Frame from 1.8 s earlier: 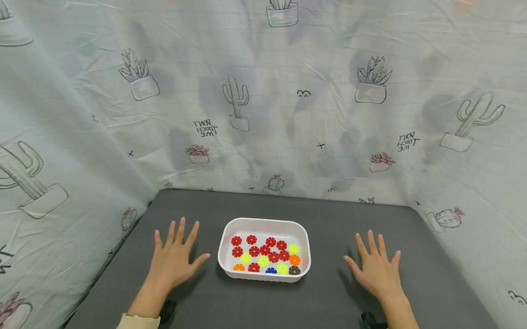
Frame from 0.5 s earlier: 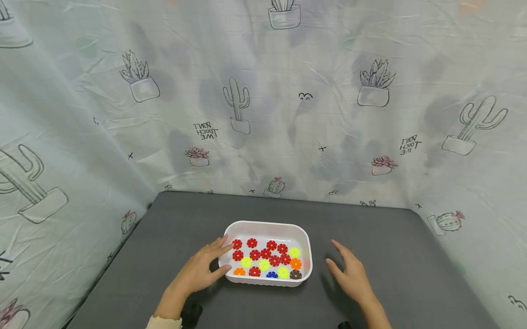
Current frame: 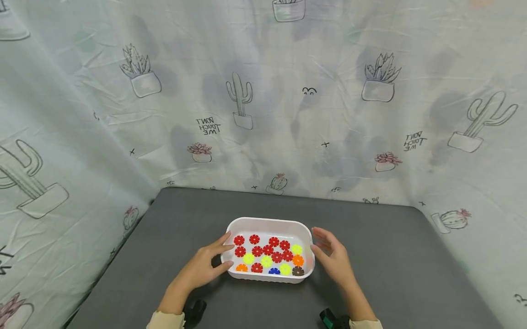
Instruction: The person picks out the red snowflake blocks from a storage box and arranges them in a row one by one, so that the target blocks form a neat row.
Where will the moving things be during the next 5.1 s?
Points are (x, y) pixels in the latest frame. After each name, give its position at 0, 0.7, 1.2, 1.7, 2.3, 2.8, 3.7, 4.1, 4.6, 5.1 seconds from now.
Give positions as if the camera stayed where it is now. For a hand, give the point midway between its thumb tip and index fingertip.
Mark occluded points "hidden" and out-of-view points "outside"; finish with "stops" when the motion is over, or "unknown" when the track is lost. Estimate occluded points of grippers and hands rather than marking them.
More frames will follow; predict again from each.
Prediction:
right hand: (310, 239) (282, 229) (277, 234) (278, 241) (280, 245) (282, 245) (279, 247) (278, 248) (276, 249) (274, 244)

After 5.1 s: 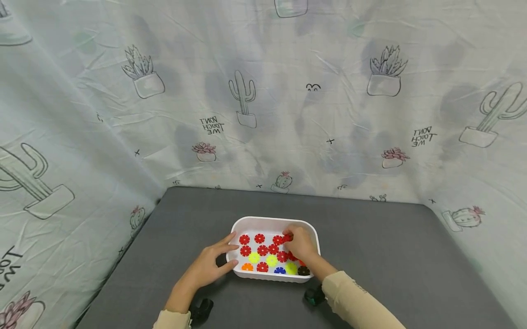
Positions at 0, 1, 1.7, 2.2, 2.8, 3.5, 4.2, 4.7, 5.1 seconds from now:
red snowflake block: (287, 238) (281, 231) (301, 218) (336, 217) (338, 224) (335, 229) stops
right hand: (281, 241) (280, 233) (301, 220) (336, 220) (338, 226) (337, 229) (340, 228) (332, 224) (320, 220)

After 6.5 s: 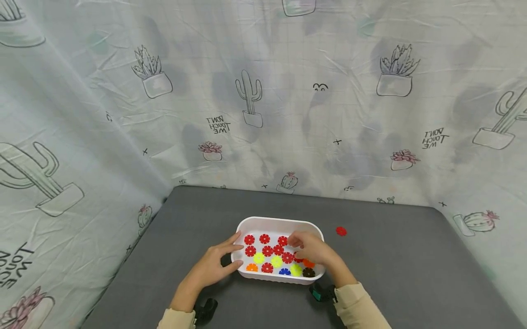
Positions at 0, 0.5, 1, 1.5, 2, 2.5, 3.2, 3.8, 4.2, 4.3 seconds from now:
red snowflake block: (298, 258) (298, 258) (298, 253) (297, 248) (294, 247) (291, 244) (290, 240) (295, 229) (315, 219) (322, 219)
right hand: (289, 253) (292, 258) (294, 256) (293, 255) (290, 252) (287, 247) (287, 242) (293, 230) (314, 221) (322, 221)

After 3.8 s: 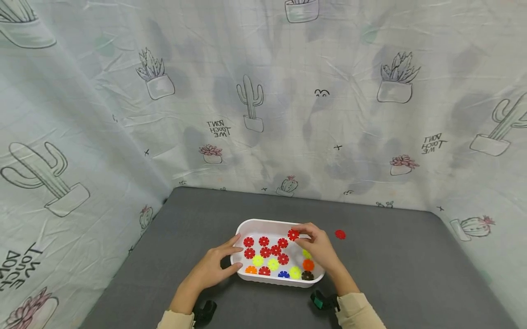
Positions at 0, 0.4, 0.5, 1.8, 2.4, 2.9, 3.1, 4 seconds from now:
red snowflake block: (293, 235) (313, 225) (321, 225) (355, 233) stops
right hand: (291, 236) (312, 227) (320, 227) (356, 235) (354, 235) (356, 234) (356, 233) (323, 228)

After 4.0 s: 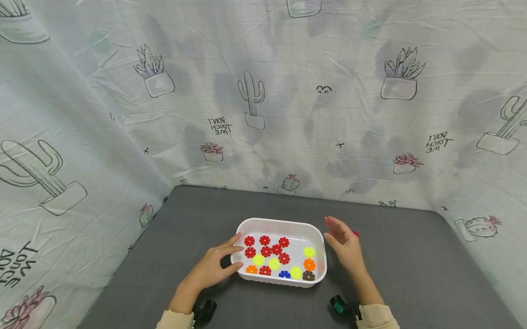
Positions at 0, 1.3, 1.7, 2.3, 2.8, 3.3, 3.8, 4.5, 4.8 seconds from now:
red snowflake block: (284, 259) (284, 259) (284, 259) (285, 261) (285, 260) (282, 262) (279, 260) (281, 242) (286, 236)
right hand: (325, 228) (280, 256) (282, 262) (281, 266) (280, 265) (277, 265) (276, 262) (279, 243) (285, 238)

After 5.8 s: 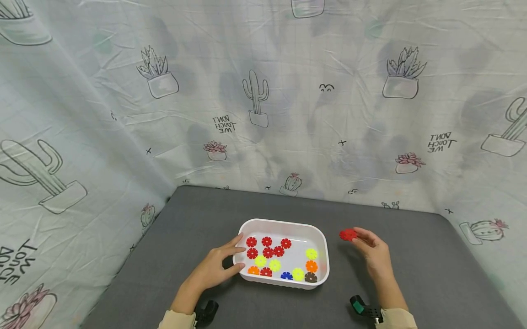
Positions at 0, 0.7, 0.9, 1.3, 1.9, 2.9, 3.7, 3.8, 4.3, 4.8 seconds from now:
red snowflake block: (351, 234) (368, 239) (368, 238) (370, 238) (369, 239) hidden (367, 238) stops
right hand: (351, 235) (370, 239) (370, 238) (373, 239) (374, 240) (352, 236) (289, 234) (281, 236) (260, 259) (260, 273)

